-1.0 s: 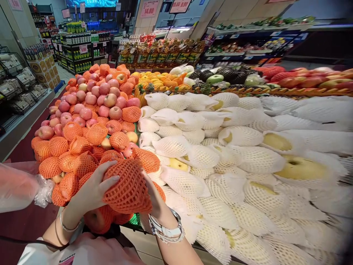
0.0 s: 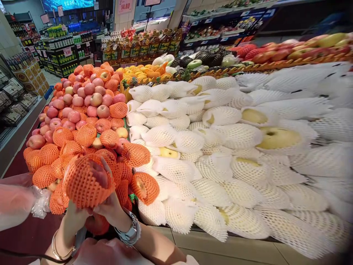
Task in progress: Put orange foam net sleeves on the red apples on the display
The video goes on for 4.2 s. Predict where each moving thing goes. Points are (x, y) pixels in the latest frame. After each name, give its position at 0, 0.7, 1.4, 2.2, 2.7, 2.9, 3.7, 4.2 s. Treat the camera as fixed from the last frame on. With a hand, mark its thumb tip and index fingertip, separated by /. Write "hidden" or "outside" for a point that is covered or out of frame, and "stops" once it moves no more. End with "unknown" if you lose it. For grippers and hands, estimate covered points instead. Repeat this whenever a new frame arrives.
red apple in orange foam net: (88, 180) (99, 133) (83, 144) stops
orange foam net sleeve: hidden (116, 173) (116, 173) (109, 170) (100, 173) (101, 174) (118, 184) (99, 165)
left hand: (89, 201)/(95, 195) (67, 159)/(67, 151) (108, 180)/(114, 175) (84, 179)/(94, 176) (90, 177)/(90, 180) (89, 189)/(96, 186) (90, 198)/(80, 168) (90, 179)/(90, 176)
right hand: (89, 211)/(90, 158) (102, 127)/(103, 127) (96, 140)/(95, 131) (118, 169)/(123, 170) (109, 179)/(108, 169) (116, 173)/(112, 157) (130, 167)/(130, 155) (114, 203)/(102, 191)

